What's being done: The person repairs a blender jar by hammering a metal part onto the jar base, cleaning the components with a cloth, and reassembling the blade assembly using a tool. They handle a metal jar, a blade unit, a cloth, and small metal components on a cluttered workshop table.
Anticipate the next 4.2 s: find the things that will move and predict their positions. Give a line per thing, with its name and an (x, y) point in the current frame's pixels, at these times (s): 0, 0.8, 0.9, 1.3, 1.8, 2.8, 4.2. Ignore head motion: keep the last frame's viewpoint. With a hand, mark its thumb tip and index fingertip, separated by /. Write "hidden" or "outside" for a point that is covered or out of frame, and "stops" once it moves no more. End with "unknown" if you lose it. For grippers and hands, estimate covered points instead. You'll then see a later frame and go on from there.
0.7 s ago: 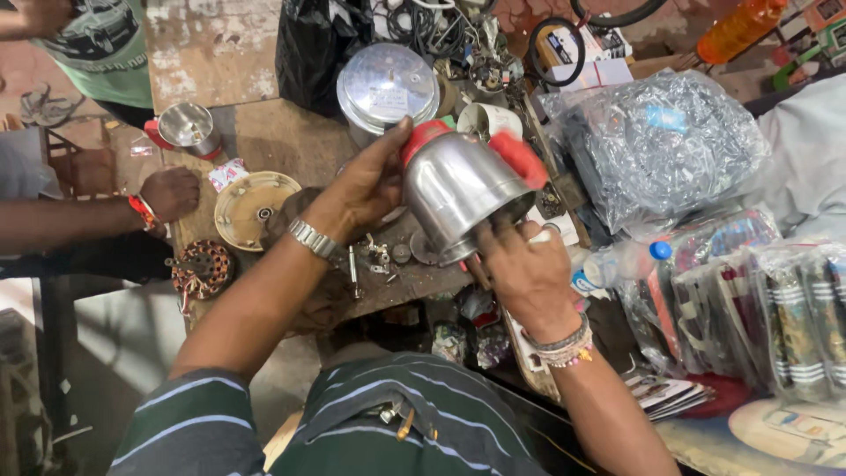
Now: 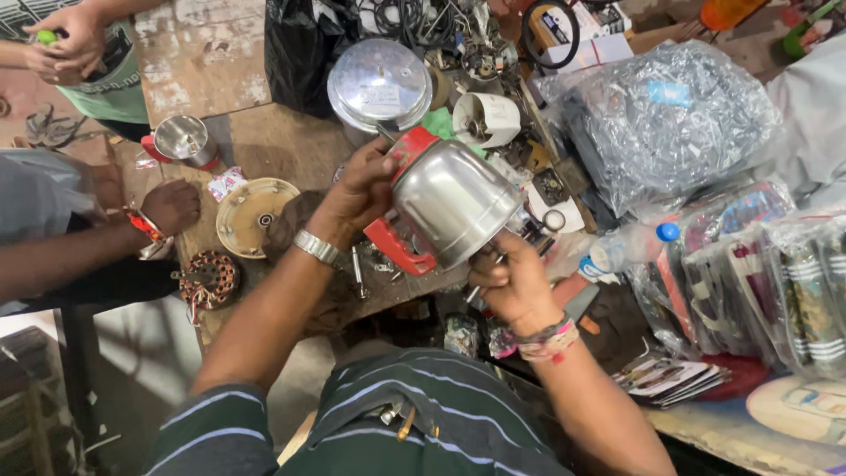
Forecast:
steel blender jar with red handle and base: (449, 201) (432, 174) (440, 174) (436, 183) (426, 168) (330, 152) (527, 260)
metal T-handle socket wrench: (484, 278) (460, 254) (456, 246) (464, 222) (475, 192) (551, 264) hidden
small metal blender blade: (377, 253) (377, 253) (377, 253) (377, 253) (377, 253) (377, 253) (363, 233)
left hand: (388, 150)/(413, 133) (381, 126)/(415, 134) (383, 123)/(416, 130) (390, 120)/(417, 130) (369, 117)/(399, 121) (271, 138)/(291, 130) (371, 242)/(361, 242)
right hand: (472, 233)/(476, 215) (451, 204)/(441, 187) (467, 192)/(448, 185) (448, 225)/(443, 203) (459, 204)/(470, 174) (579, 328)/(548, 279) (527, 228)/(500, 221)

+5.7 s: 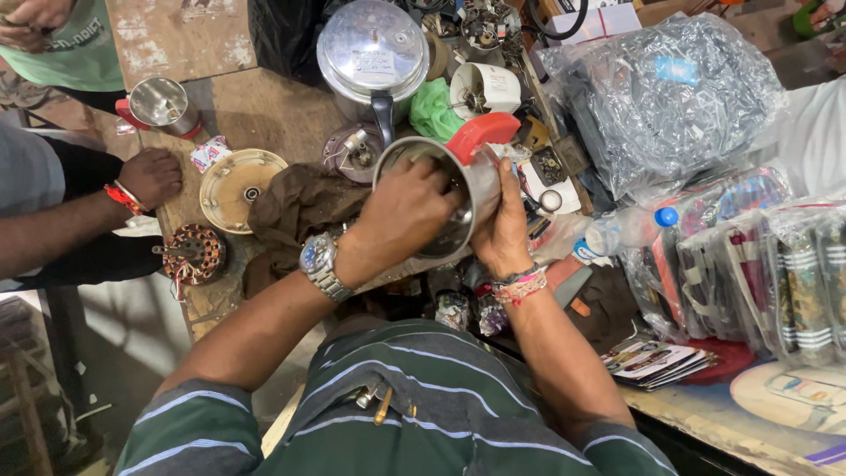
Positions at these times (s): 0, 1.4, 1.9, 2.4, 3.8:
steel blender jar with red handle and base: (443, 189) (400, 209) (441, 193) (461, 192) (461, 192)
small metal blender blade: hidden hidden (328, 234) (351, 237) (402, 250)
left hand: (440, 205)/(452, 189) (399, 194)/(411, 181) (317, 242)/(322, 231) (334, 245)/(340, 233) (382, 254)/(390, 246)
right hand: (511, 162)/(479, 150) (444, 225)/(509, 135) (430, 209)/(476, 148) (461, 245)/(462, 242) (418, 253)/(416, 243)

